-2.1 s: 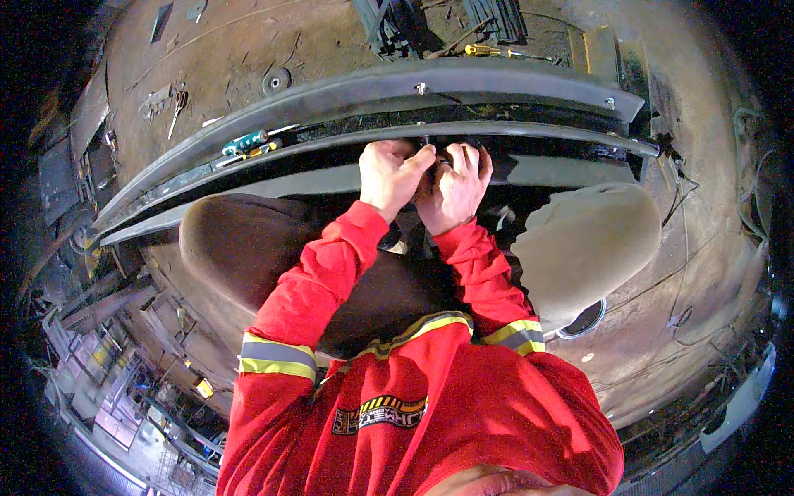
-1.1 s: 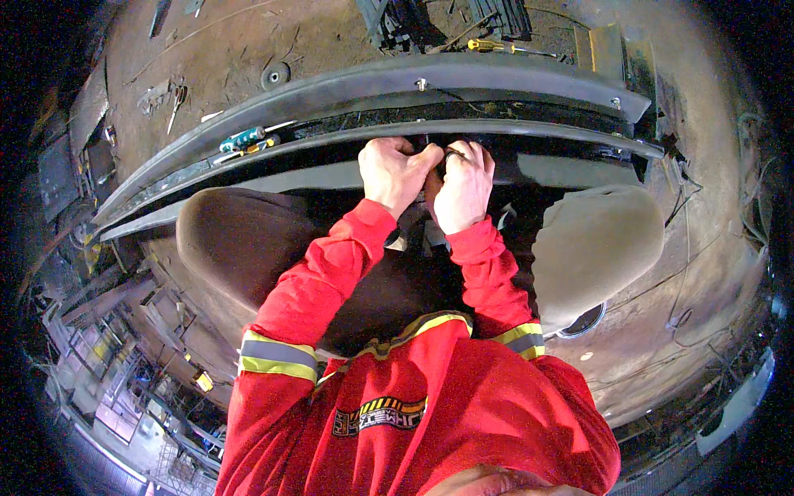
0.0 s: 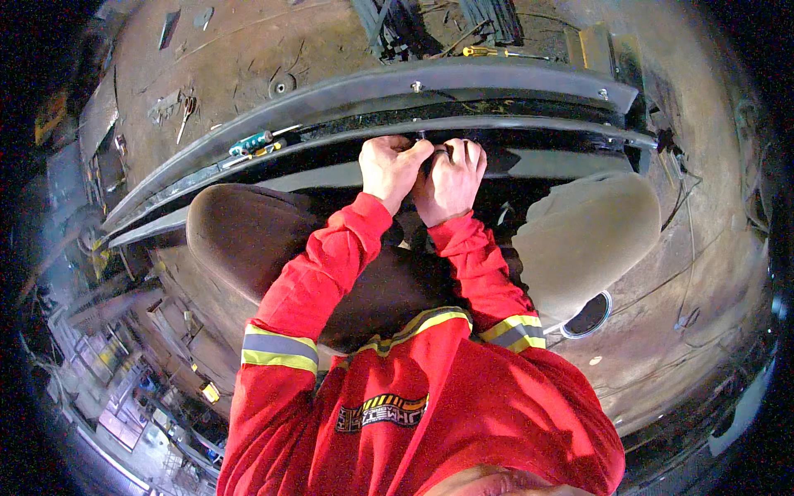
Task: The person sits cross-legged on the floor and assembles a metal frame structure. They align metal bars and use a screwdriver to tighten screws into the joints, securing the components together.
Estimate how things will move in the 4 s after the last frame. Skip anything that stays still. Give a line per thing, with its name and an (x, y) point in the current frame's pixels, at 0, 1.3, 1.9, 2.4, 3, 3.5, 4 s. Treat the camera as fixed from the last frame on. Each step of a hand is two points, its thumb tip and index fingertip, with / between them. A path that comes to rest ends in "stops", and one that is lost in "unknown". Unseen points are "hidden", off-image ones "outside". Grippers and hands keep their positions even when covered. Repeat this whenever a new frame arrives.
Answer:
small dark stubby screwdriver: (431, 157) (443, 143) (475, 182) (626, 151) (606, 140) stops
left hand: (425, 144)/(415, 153) (160, 213)/(175, 215) (178, 199)/(192, 193) (273, 173)/(285, 166) (338, 175)/(351, 168) (357, 178)/(365, 176) (365, 178)/(370, 176)
right hand: (423, 163)/(433, 154) (435, 155)/(448, 160) (466, 185)/(483, 199) (613, 157)/(632, 163) (593, 143)/(609, 147) (596, 141)/(609, 147) (589, 142)/(612, 138)

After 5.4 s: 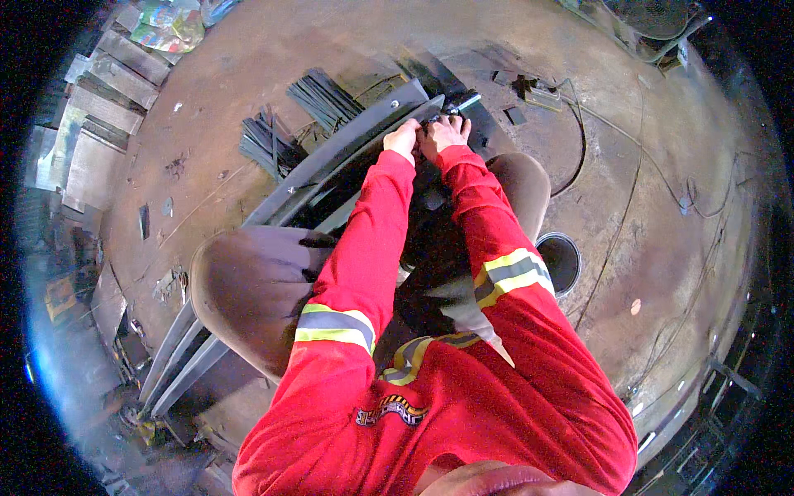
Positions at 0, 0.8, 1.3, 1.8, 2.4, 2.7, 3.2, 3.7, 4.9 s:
small dark stubby screwdriver: (426, 126) (441, 137) (441, 134) (438, 140) (441, 141) stops
left hand: (416, 122)/(419, 127) (426, 154)/(422, 158) (435, 131)/(429, 144) (428, 143)/(424, 154) (424, 139)/(420, 123) stops
right hand: (419, 134)/(433, 128) (433, 144)/(448, 140) (447, 148)/(448, 137) (439, 144)/(446, 140) (432, 146)/(438, 135) (435, 146)/(447, 138) (436, 146)/(445, 136) (439, 140)/(449, 139) (436, 144)/(447, 132)

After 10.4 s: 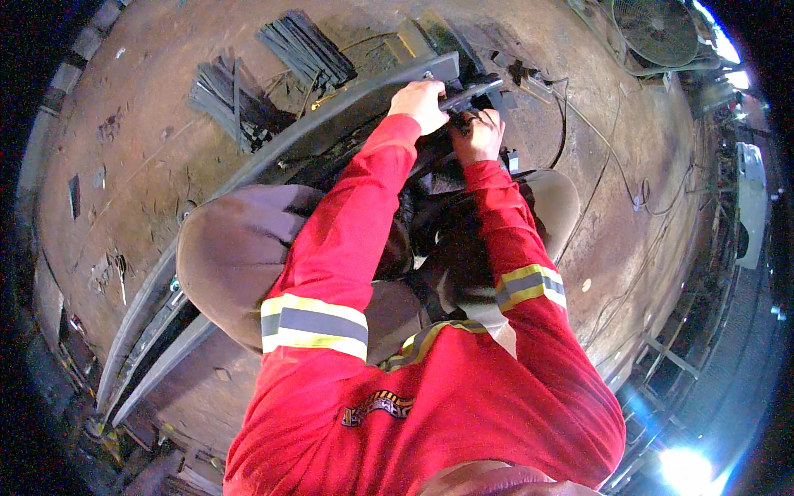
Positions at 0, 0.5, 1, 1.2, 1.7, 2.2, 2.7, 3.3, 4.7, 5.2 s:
left hand: (444, 117)/(439, 96) (446, 117)/(441, 96) (445, 118)/(440, 95) (446, 118)/(442, 95) (462, 110)/(451, 106) (451, 108)/(434, 127) (445, 112)/(434, 122) (450, 113)/(435, 123) (452, 113)/(435, 125) (447, 107)/(434, 119)

